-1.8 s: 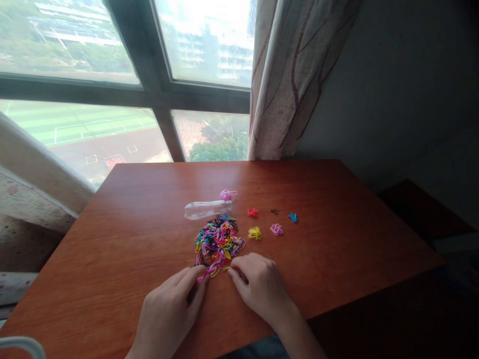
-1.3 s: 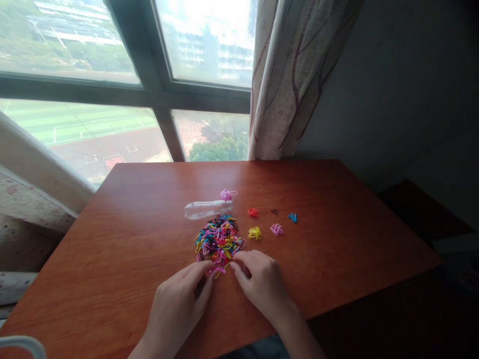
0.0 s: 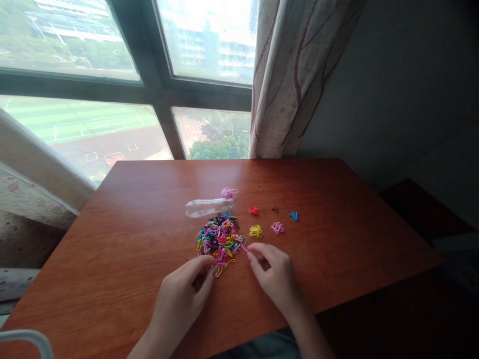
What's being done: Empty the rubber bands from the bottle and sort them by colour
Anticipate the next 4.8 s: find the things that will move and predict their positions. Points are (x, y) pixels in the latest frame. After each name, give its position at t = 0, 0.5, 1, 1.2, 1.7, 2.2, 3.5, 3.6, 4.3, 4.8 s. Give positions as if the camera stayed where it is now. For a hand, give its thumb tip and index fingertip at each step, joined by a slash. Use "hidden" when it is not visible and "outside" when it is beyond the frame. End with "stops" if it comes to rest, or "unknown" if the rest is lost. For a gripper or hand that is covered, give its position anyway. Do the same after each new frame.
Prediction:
pink rubber band: (244, 248) (278, 228) hidden hidden hidden hidden hidden hidden hidden hidden
left hand: (212, 270)/(216, 268) (212, 271)/(217, 268) (211, 272)/(213, 268) (216, 278)/(215, 276) (216, 267)/(219, 265) (252, 229)/(250, 234) (200, 263)/(203, 261) (200, 264)/(203, 261) (201, 265)/(205, 263) (204, 267)/(207, 264)
right hand: (253, 253)/(248, 252) (281, 232)/(279, 229) (263, 247)/(258, 243) (260, 250)/(255, 247) (259, 252)/(253, 252) (259, 251)/(253, 254) (242, 252)/(235, 245) (241, 252)/(233, 245) (240, 254)/(232, 251) (231, 269)/(227, 271)

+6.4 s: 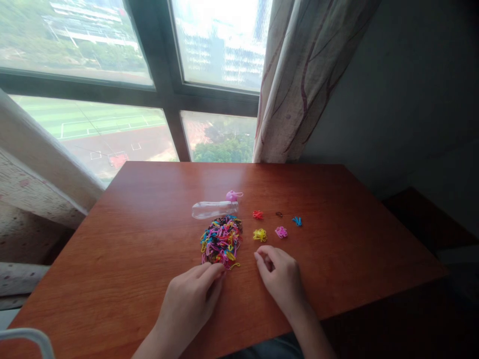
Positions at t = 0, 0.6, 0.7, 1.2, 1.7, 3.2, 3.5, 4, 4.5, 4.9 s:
yellow rubber band: (235, 265) (237, 264) (237, 264) (248, 248) hidden hidden hidden hidden hidden hidden
pink rubber band: hidden hidden hidden hidden hidden (222, 267) (221, 268) (221, 268) (222, 273) (283, 237)
left hand: (219, 274)/(225, 273) (228, 270)/(230, 272) (229, 269)/(231, 272) (241, 249)/(241, 252) (261, 229)/(257, 234) (210, 275)/(218, 271) stops
right hand: (260, 254)/(259, 259) (255, 259)/(255, 265) (255, 260)/(255, 265) (256, 260)/(255, 268) (256, 260)/(256, 269) (232, 270)/(229, 274) (230, 271)/(228, 275) (229, 272)/(226, 273) (233, 273)/(231, 282) (285, 243)/(284, 246)

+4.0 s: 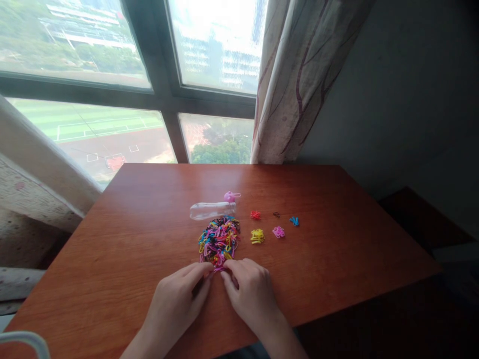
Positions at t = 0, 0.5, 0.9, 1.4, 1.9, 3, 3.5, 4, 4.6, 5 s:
pink rubber band: (219, 269) (220, 274) (280, 237) hidden hidden hidden hidden hidden hidden hidden
red rubber band: hidden hidden hidden hidden hidden (215, 259) (246, 214) (255, 213) hidden hidden
left hand: (207, 276)/(214, 272) (206, 274)/(213, 270) (204, 276)/(212, 272) (205, 275)/(212, 272) (201, 267)/(204, 263) (211, 265)/(215, 262) (244, 216)/(244, 220) (253, 211)/(247, 212) (219, 250)/(220, 251) (214, 271)/(218, 267)
right hand: (227, 273)/(224, 274) (230, 274)/(229, 282) (283, 243)/(281, 246) (287, 241)/(286, 243) (286, 245)/(280, 243) (254, 258)/(247, 260) (254, 258)/(247, 261) (254, 259)/(246, 259) (253, 260)/(246, 261) (240, 262)/(235, 259)

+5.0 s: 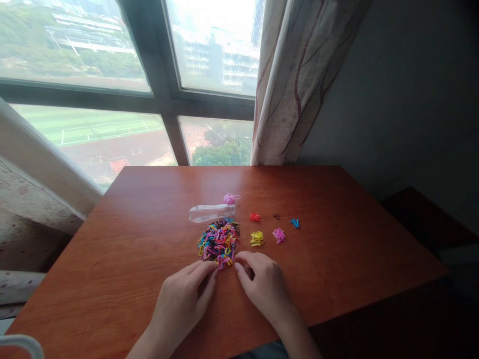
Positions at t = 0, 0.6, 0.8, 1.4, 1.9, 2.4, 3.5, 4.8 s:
pink rubber band: hidden (227, 263) (230, 262) (228, 265) (227, 266) (246, 253) hidden hidden
pink rubber band: hidden hidden hidden hidden hidden (227, 277) (227, 277) (282, 236)
left hand: (214, 275)/(219, 270) (215, 274)/(220, 270) (214, 274)/(219, 269) (215, 272)/(220, 260) (215, 275)/(223, 272) (214, 275)/(221, 273) (217, 279)/(222, 277) (275, 235)/(275, 239)
right hand: (241, 265)/(236, 262) (234, 263)/(231, 266) (236, 262)/(233, 265) (236, 265)/(232, 268) (236, 265)/(232, 268) (253, 253)/(249, 256) (275, 253)/(270, 254) (257, 266)/(253, 272)

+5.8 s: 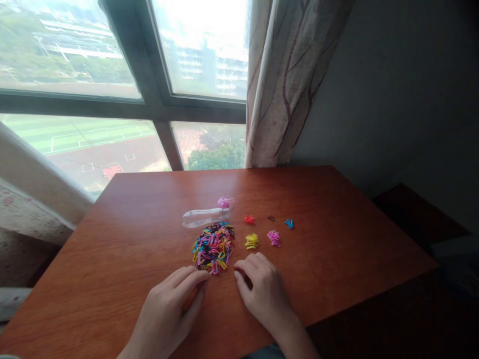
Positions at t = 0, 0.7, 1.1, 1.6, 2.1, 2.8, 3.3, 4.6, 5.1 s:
yellow rubber band: hidden hidden (226, 264) (235, 257) (252, 246) hidden hidden hidden hidden
pink rubber band: hidden hidden hidden hidden hidden (211, 270) (210, 271) (260, 248) (271, 233)
left hand: (201, 285)/(211, 280) (207, 286)/(215, 283) (209, 284)/(217, 281) (208, 284)/(217, 280) (208, 285)/(216, 281) (207, 280)/(210, 277) (204, 280)/(209, 277) (256, 243)/(254, 248) (266, 228)/(263, 235)
right hand: (241, 273)/(235, 273) (231, 271)/(228, 276) (234, 269)/(229, 272) (244, 260)/(239, 263) (260, 246)/(257, 248) (246, 265)/(242, 271) stops

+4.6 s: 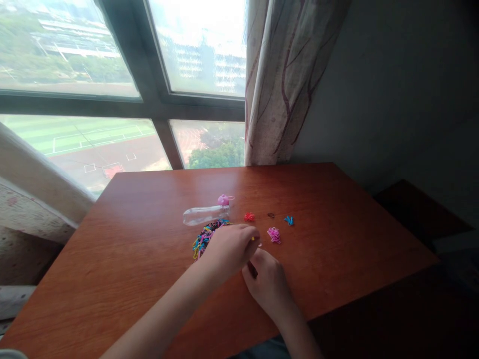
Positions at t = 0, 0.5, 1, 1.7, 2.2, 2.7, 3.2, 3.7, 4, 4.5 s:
pink rubber band: (260, 245) (271, 230) hidden hidden hidden hidden hidden hidden hidden hidden
red rubber band: hidden hidden hidden hidden (231, 261) (243, 262) (252, 217) hidden hidden hidden
left hand: (256, 240)/(254, 245) (266, 225)/(263, 232) (208, 268)/(215, 264) (211, 276)/(217, 270) stops
right hand: (249, 262)/(244, 265) (248, 262)/(245, 268) (245, 263)/(240, 266) (235, 269)/(230, 272) (238, 265)/(233, 268) (245, 265)/(241, 270) (257, 216)/(255, 220) (250, 235)/(246, 238) (234, 266)/(230, 265) (235, 263)/(231, 263)

